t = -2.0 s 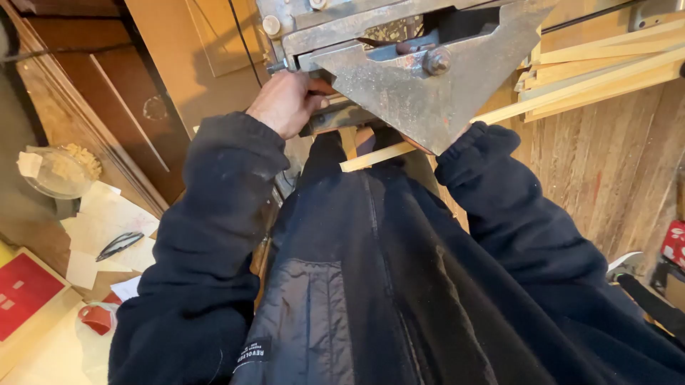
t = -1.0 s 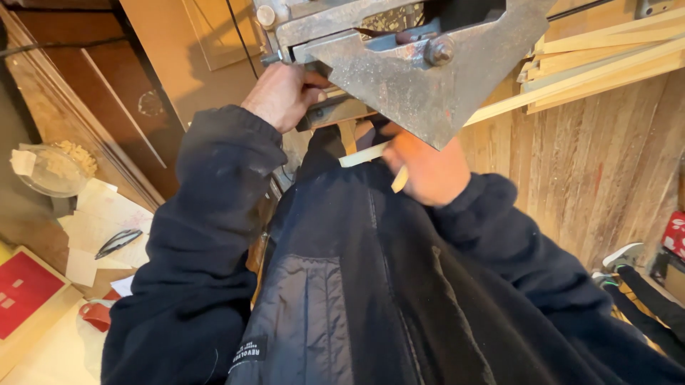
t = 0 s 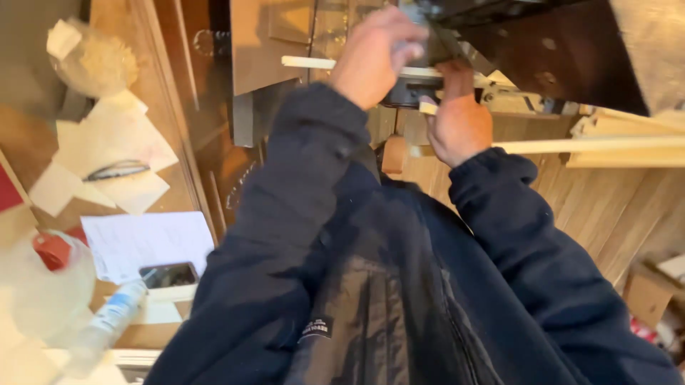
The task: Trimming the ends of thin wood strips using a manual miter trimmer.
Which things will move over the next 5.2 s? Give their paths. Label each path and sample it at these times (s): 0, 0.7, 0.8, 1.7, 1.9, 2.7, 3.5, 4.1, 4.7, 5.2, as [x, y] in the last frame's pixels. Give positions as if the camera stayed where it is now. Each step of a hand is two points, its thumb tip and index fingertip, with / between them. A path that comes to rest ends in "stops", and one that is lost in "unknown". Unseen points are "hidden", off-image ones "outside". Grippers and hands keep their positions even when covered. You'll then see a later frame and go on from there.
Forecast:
bundle of thin pale wood strips: [394, 71] [367, 61] [378, 57] [405, 83] [408, 82] [411, 80] [410, 81] [408, 82] stops
small pale wood piece: [428, 108] [441, 97] [447, 97] hidden hidden hidden hidden hidden hidden hidden
left hand: [407, 49]/[411, 35] [292, 66]/[277, 43] [274, 67]/[260, 49] [391, 86]/[400, 79] [385, 90]/[400, 83] [391, 83]/[379, 78] [391, 82]/[378, 82] [391, 83]/[371, 86] stops
right hand: [426, 111]/[443, 68] [434, 97]/[447, 68] [440, 96]/[455, 65] [419, 111]/[435, 76] [439, 101]/[445, 71] [436, 106]/[449, 70] [429, 110]/[445, 75] stops

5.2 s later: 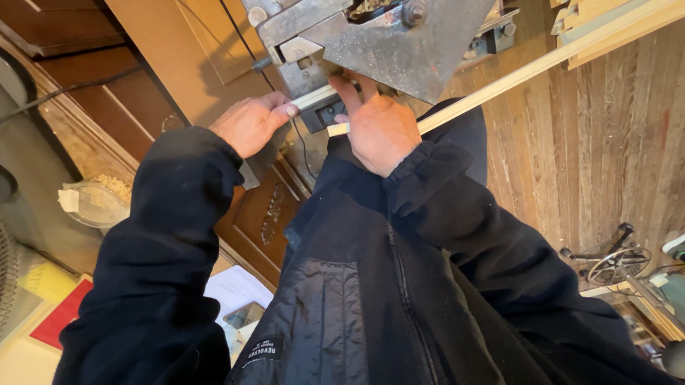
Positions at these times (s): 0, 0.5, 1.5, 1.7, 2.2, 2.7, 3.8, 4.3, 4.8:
bundle of thin pale wood strips: [308, 99] [310, 93] [196, 210] [203, 220] [236, 214] [353, 252] [412, 301] [403, 289] [405, 272]
small pale wood piece: hidden hidden [330, 123] [328, 120] [330, 202] [492, 286] [521, 328] [498, 311] [505, 293]
left hand: [294, 108]/[285, 114] [295, 105]/[286, 108] [190, 225]/[229, 224] [198, 233]/[234, 232] [220, 239]/[270, 240] [366, 268]/[339, 248] [437, 299]/[474, 294] [441, 293]/[472, 280] [433, 285]/[448, 259]
right hand: [342, 120]/[338, 78] [350, 118]/[339, 77] [343, 106]/[344, 93] [335, 101]/[340, 91] [342, 200]/[327, 195] [477, 265]/[476, 267] [504, 304]/[504, 288] [487, 297]/[487, 279] [493, 280]/[500, 247]

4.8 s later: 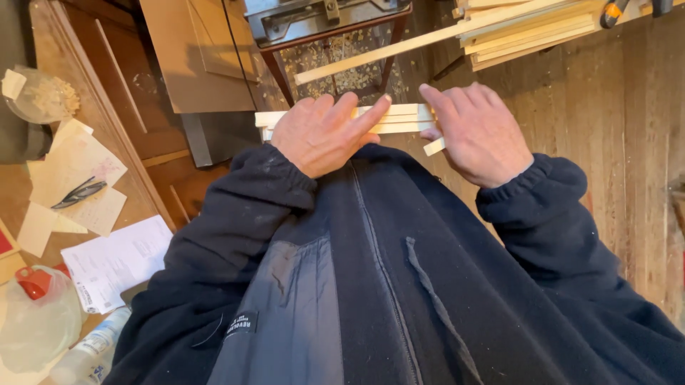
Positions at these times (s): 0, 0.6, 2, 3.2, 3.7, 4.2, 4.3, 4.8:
bundle of thin pale wood strips: [348, 120] [366, 106] [322, 115] [416, 60] outside outside outside outside
small pale wood piece: [435, 147] [514, 151] hidden hidden hidden hidden hidden hidden
left hand: [373, 143]/[385, 98] [365, 134]/[368, 88] [389, 123]/[397, 75] [398, 63]/[400, 49] outside [442, 28]/[435, 28] [442, 29]/[438, 28] [430, 22]/[422, 24]
right hand: [425, 133]/[428, 89] [487, 155]/[462, 155] [409, 96]/[415, 95] [467, 68]/[470, 59] outside outside stops

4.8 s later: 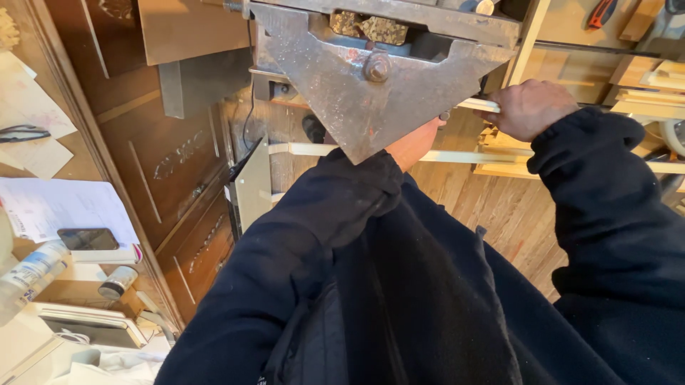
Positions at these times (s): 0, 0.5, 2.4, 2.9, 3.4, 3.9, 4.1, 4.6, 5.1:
bundle of thin pale wood strips: [471, 103] [471, 99] [471, 107] [454, 101] hidden hidden hidden hidden hidden
left hand: [435, 122]/[429, 116] [425, 101]/[424, 95] [426, 102]/[424, 100] [429, 97]/[428, 91] [432, 112]/[433, 99] [435, 110]/[433, 92] [428, 98]/[431, 75] [446, 100]/[438, 78] [448, 105]/[442, 85]
right hand: [481, 115]/[494, 109] [538, 120]/[567, 89] [510, 124]/[537, 109] [469, 108]/[474, 114] [463, 105]/[464, 104] [461, 107]/[461, 101] [467, 104]/[470, 106] [465, 106]/[463, 103] [471, 108]/[466, 97]

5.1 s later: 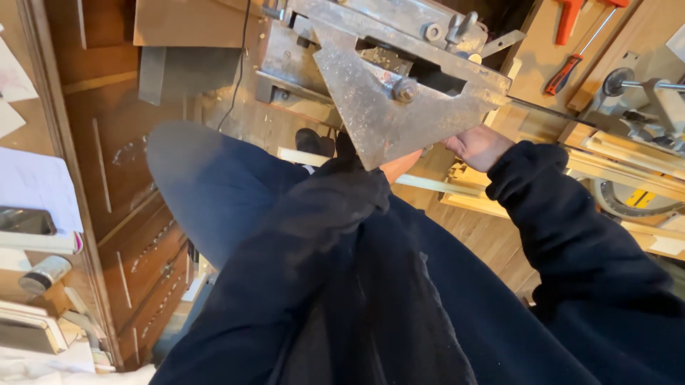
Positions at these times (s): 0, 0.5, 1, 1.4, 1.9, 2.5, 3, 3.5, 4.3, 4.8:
left hand: [420, 131]/[417, 112] [413, 137]/[416, 118] [413, 131]/[420, 106] [405, 125]/[412, 100] [415, 125]/[415, 107] [420, 120]/[423, 95] [417, 123]/[417, 109] [412, 125]/[411, 111] [408, 121]/[412, 100] [413, 120]/[413, 101]
right hand: [441, 138]/[437, 128] [447, 141]/[442, 128] [442, 128]/[451, 137] [442, 123]/[444, 130] stops

